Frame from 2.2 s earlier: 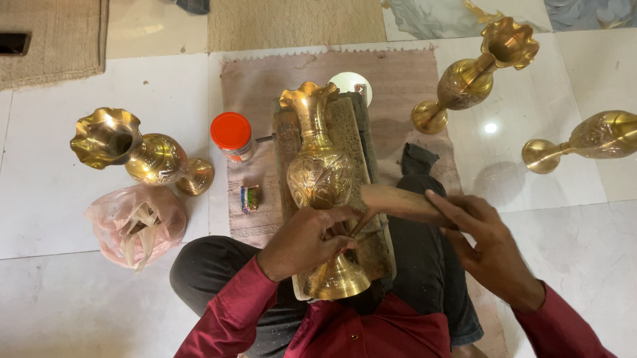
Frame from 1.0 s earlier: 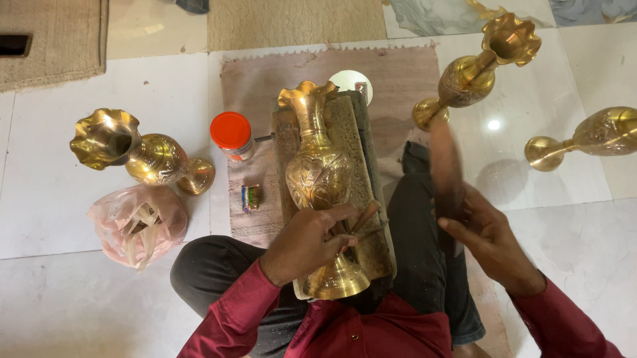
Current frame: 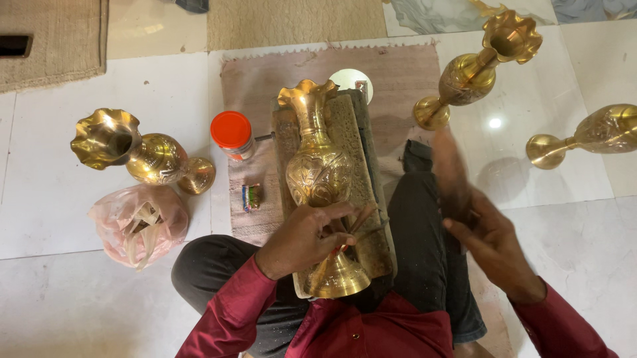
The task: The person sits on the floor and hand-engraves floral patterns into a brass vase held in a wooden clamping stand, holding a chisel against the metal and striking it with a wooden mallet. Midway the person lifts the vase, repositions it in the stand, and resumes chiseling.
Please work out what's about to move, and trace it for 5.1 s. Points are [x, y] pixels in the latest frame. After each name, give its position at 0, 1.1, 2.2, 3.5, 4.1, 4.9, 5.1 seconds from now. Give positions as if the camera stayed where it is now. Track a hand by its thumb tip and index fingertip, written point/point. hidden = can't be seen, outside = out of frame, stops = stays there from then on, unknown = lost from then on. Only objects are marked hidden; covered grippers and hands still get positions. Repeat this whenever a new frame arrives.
wooden mallet: [453, 187] [398, 189] [391, 150] [388, 182] [410, 193] [426, 198] [441, 189]
engraving chisel: [358, 221] [326, 220] [331, 218] [330, 217] [341, 223] [351, 229] [344, 222]
left hand: [353, 239]/[361, 209] [334, 238]/[329, 212] [332, 236]/[330, 204] [331, 236]/[331, 215] [343, 243]/[348, 207] [345, 250]/[359, 217] [343, 241]/[353, 207]
right hand: [451, 224]/[452, 185] [423, 218]/[411, 174] [408, 192]/[401, 139] [419, 208]/[400, 166] [433, 216]/[415, 178] [447, 222]/[435, 184] [445, 215]/[446, 173]

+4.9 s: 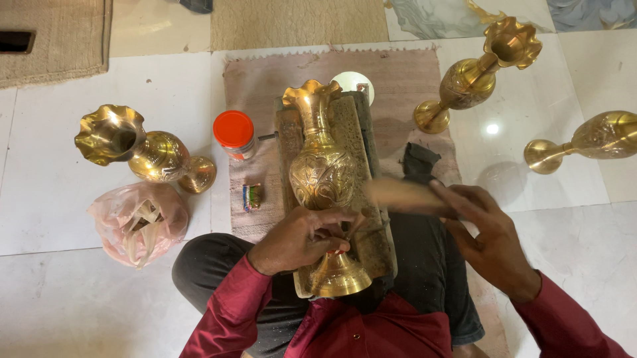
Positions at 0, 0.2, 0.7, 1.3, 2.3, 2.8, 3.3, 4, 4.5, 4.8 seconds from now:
wooden mallet: [426, 200] [441, 191] [403, 189] [412, 189] [431, 171] [417, 195] [417, 194] [335, 127] [307, 116] [379, 146]
engraving chisel: [351, 230] [345, 223] [343, 220] [346, 220] [348, 222] [348, 223] [346, 225] [271, 259] [283, 264] [299, 254]
left hand: [346, 250]/[359, 218] [344, 241]/[353, 208] [344, 242]/[346, 207] [345, 237]/[347, 204] [348, 239]/[353, 204] [346, 240]/[355, 207] [339, 243]/[350, 213] [288, 259]/[284, 256] [303, 278]/[290, 256] [286, 247]/[293, 233]
right hand: [447, 224]/[435, 186] [444, 217]/[446, 175] [432, 215]/[415, 176] [437, 210]/[423, 170] [435, 209]/[435, 182] [445, 212]/[426, 182] [450, 212]/[427, 181] [342, 148]/[355, 122] [318, 134]/[323, 104] [376, 185]/[380, 162]

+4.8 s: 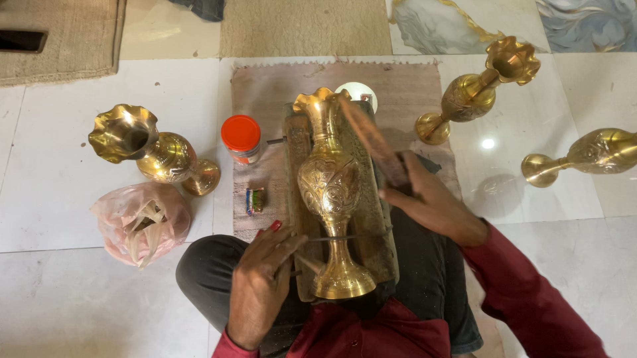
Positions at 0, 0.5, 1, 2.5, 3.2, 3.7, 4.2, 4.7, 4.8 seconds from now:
wooden mallet: [383, 154] [418, 197] [407, 207] [433, 177] [422, 183] [414, 188] [417, 185] [419, 182] [434, 165]
engraving chisel: [302, 259] [330, 212] [345, 219] [348, 220] [347, 213] [345, 216] stops
left hand: [289, 251]/[296, 237] [343, 233]/[343, 218] [346, 237]/[348, 215] [348, 235]/[352, 202] [347, 235]/[347, 200] [347, 235]/[347, 204] [345, 234]/[345, 204] stops
right hand: [379, 192]/[383, 170] [421, 234]/[419, 198] [418, 240]/[413, 202] [452, 211]/[439, 169] [451, 206]/[439, 167] [450, 209]/[430, 172] [451, 204]/[435, 163] [449, 201]/[428, 162] [446, 202]/[433, 153]

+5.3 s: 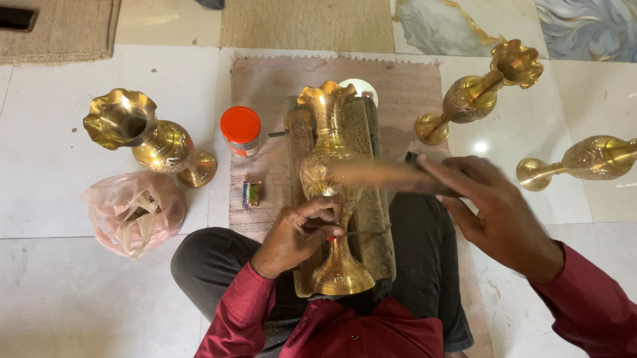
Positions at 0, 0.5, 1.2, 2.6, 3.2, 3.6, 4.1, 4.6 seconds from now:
wooden mallet: [410, 177] [413, 171] [397, 178] [301, 104] [291, 93] [315, 73] [303, 82] [353, 98]
engraving chisel: [336, 214] [333, 216] [328, 217] [276, 235] [272, 237] [275, 236] [275, 236] [309, 226]
left hand: [332, 231]/[338, 206] [330, 234]/[336, 210] [327, 236]/[325, 223] [293, 237]/[266, 225] [289, 237]/[259, 226] [290, 237]/[262, 225] [291, 237]/[264, 225] [327, 233]/[318, 208]
right hand: [444, 202]/[425, 159] [440, 200]/[428, 151] [439, 195]/[407, 161] [321, 118]/[323, 80] [303, 107]/[311, 93] [308, 95]/[323, 84] [308, 99]/[322, 88] [342, 116]/[356, 94]

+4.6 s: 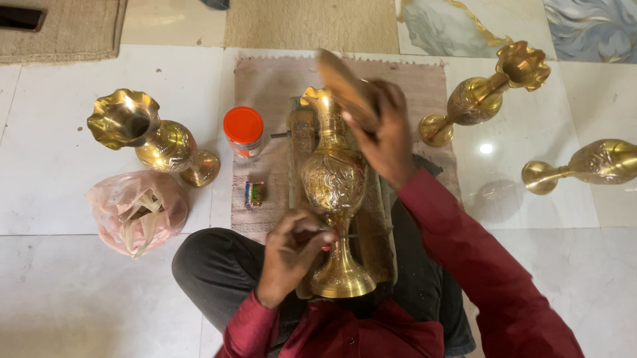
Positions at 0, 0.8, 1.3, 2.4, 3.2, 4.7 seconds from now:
wooden mallet: [356, 99] [442, 214] [453, 223] [411, 226] [431, 234] [432, 195]
engraving chisel: [311, 228] [365, 232] [369, 230] [359, 227] [370, 231] [359, 220]
left hand: [329, 234]/[320, 210] [358, 248]/[374, 222] [352, 245]/[375, 215] [352, 247]/[361, 214] [360, 248]/[376, 223] [355, 243]/[362, 209]
right hand: [344, 117]/[360, 95] [439, 245]/[446, 204] [450, 255]/[454, 213] [426, 252]/[419, 211] [442, 259]/[444, 219] [430, 225]/[427, 190]

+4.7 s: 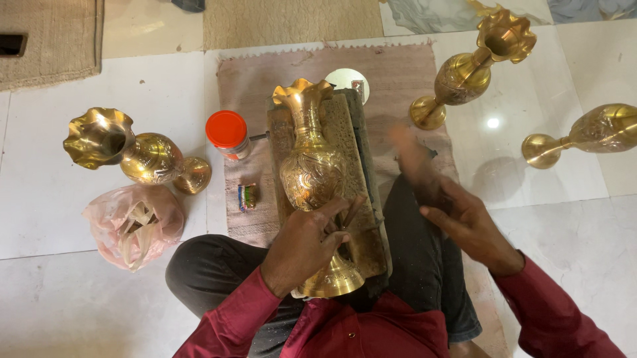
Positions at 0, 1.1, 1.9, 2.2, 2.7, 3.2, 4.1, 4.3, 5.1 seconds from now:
wooden mallet: [425, 181] [446, 172] [401, 187] [395, 182] [393, 173] [395, 173] [410, 159] [401, 170] [406, 198]
engraving chisel: [350, 214] [350, 216] [330, 218] [330, 219] [330, 216] [331, 217] [332, 217] [331, 217] [342, 221]
left hand: [349, 238]/[353, 203] [349, 237]/[352, 205] [332, 232]/[329, 200] [333, 238]/[327, 204] [334, 233]/[329, 200] [335, 234]/[330, 203] [333, 233]/[334, 202] [333, 233]/[334, 200] [340, 240]/[347, 206]
right hand: [425, 212]/[419, 177] [438, 210]/[440, 175] [417, 217]/[406, 176] [424, 202]/[404, 164] [418, 189]/[393, 153] [423, 187]/[400, 149] [418, 191]/[409, 148] [423, 190]/[409, 155] [420, 224]/[408, 184]

